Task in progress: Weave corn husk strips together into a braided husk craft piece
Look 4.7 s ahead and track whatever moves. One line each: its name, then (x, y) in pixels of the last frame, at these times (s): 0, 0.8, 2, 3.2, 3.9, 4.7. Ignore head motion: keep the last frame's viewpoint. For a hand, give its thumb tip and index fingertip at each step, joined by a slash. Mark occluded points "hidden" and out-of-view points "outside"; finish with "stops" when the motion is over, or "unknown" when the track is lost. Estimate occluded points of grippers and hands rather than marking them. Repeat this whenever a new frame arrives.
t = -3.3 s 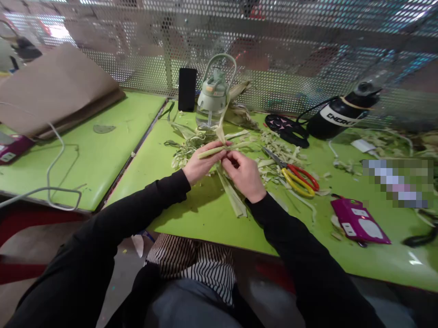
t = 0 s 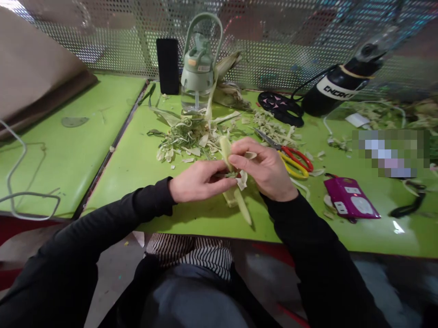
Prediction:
woven corn husk strips: (233, 173) (230, 170) (222, 153) (227, 161) (222, 153) (225, 156)
left hand: (238, 181)/(222, 183) (233, 177)/(226, 187) (220, 154)/(220, 154) (219, 162)/(227, 160) (224, 158)/(228, 148) (224, 157)/(220, 155)
right hand: (229, 157)/(232, 160) (227, 155)/(223, 161) (225, 159)/(225, 159) (228, 171)/(227, 186) (230, 161)/(229, 161) (238, 154)/(240, 156)

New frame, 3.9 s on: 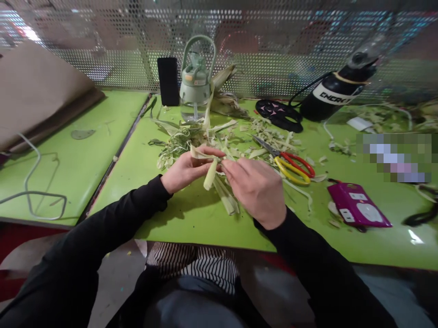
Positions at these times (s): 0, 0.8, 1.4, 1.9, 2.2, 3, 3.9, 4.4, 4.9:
woven corn husk strips: (217, 161) (220, 164) (225, 169) (225, 172) (225, 172) (230, 177) (229, 183) (224, 173) (221, 169)
left hand: (218, 165)/(222, 156) (219, 165)/(216, 163) (222, 172)/(222, 167) (227, 177)/(221, 169) (226, 173)/(223, 167) (228, 184)/(224, 179) (226, 187)/(224, 180) (224, 176)/(214, 165) (223, 176)/(219, 178)
right hand: (225, 169)/(224, 169) (232, 162)/(234, 164) (229, 165)/(230, 166) (227, 167)/(228, 169) (228, 166)/(227, 167) (228, 166)/(230, 170) (231, 183)/(237, 194) (229, 178)/(234, 187) (229, 181)/(234, 170)

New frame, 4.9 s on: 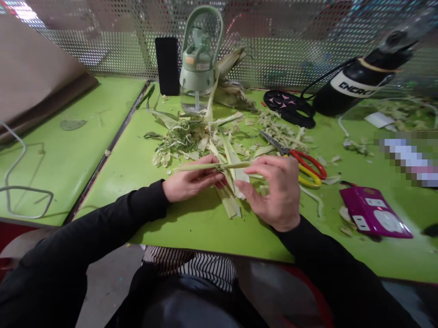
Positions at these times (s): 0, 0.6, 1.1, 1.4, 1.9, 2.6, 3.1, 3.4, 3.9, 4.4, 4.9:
woven corn husk strips: (223, 168) (229, 180) (226, 182) (229, 188) (229, 175) (228, 189) (225, 175) (222, 179) (226, 181) (228, 184) (229, 185)
left hand: (225, 176)/(220, 177) (226, 190)/(221, 181) (229, 189)/(226, 180) (231, 194)/(229, 186) (226, 187)/(228, 173) (228, 200)/(230, 189) (225, 177)/(224, 169) (223, 181)/(231, 171) (223, 183)/(233, 176) (226, 184)/(234, 183) (228, 186)/(227, 179)
right hand: (231, 182)/(238, 169) (234, 179)/(230, 177) (230, 183)/(232, 190) (236, 188)/(245, 202) (242, 173)/(242, 171) (232, 201)/(244, 217) (244, 183)/(248, 187) (221, 187)/(225, 195) (233, 183)/(230, 190) (232, 198)/(237, 215) (238, 172)/(233, 185)

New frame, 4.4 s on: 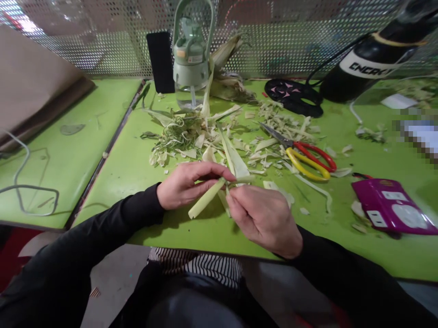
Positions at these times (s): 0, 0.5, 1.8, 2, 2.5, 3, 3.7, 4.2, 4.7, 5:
woven corn husk strips: (224, 181) (225, 183) (220, 178) (221, 182) (222, 188) (223, 184) (222, 179) (219, 192) (225, 196) (223, 194)
left hand: (221, 182)/(231, 180) (222, 184)/(222, 176) (225, 184)/(224, 178) (225, 185)/(219, 189) (221, 195)/(225, 183) (223, 193)/(224, 186) (224, 188)/(225, 176) (226, 203)/(226, 195) (224, 206)/(226, 192) (223, 202)/(226, 189)
right hand: (228, 197)/(235, 214) (234, 169)/(230, 183) (228, 182)/(227, 187) (227, 189)/(228, 199) (233, 206)/(238, 214) (227, 188)/(231, 186) (227, 186)/(231, 191) (231, 201)/(231, 213) (232, 184)/(223, 179) (228, 194)/(233, 190)

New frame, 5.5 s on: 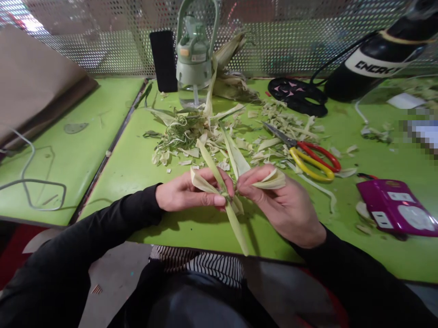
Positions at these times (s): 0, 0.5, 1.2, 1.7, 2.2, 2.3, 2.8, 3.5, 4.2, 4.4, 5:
woven corn husk strips: (227, 196) (224, 170) (226, 172) (219, 167) (216, 173) (220, 172) (225, 170) (222, 174) (223, 173) (223, 173) (223, 168)
left hand: (226, 200)/(230, 195) (224, 178)/(225, 167) (227, 172)/(224, 176) (229, 178)/(219, 172) (227, 188)/(218, 176) (226, 184)/(219, 168) (224, 172)/(218, 166) (224, 180)/(223, 170) (225, 180)/(220, 168) (225, 182)/(213, 163) (221, 173)/(216, 157)
right hand: (239, 186)/(242, 189) (229, 183)/(232, 193) (231, 177)/(231, 181) (226, 174)/(226, 182) (225, 184)/(231, 200) (227, 184)/(233, 198) (227, 174)/(230, 174) (228, 176)/(228, 180) (229, 185)/(229, 174) (234, 189)/(225, 186) (233, 181)/(231, 180)

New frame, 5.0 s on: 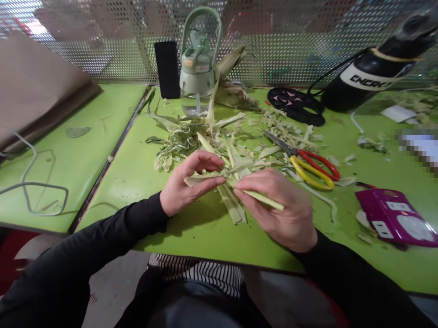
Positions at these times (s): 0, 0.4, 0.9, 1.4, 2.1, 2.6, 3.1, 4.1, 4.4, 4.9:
left hand: (225, 182)/(220, 166) (226, 182)/(222, 169) (224, 187)/(227, 173) (222, 179)/(221, 171) (227, 185)/(214, 172) (229, 191)/(218, 175) (223, 177)/(212, 169) (227, 187)/(222, 177) (229, 186)/(218, 172) (224, 173)/(208, 164)
right hand: (236, 190)/(235, 189) (224, 197)/(221, 193) (229, 183)/(233, 183) (236, 187)/(227, 182) (225, 190)/(227, 191) (230, 183)/(234, 184) (241, 183)/(225, 185) (232, 184)/(233, 183) (231, 181)/(234, 179) (222, 183)/(225, 185)

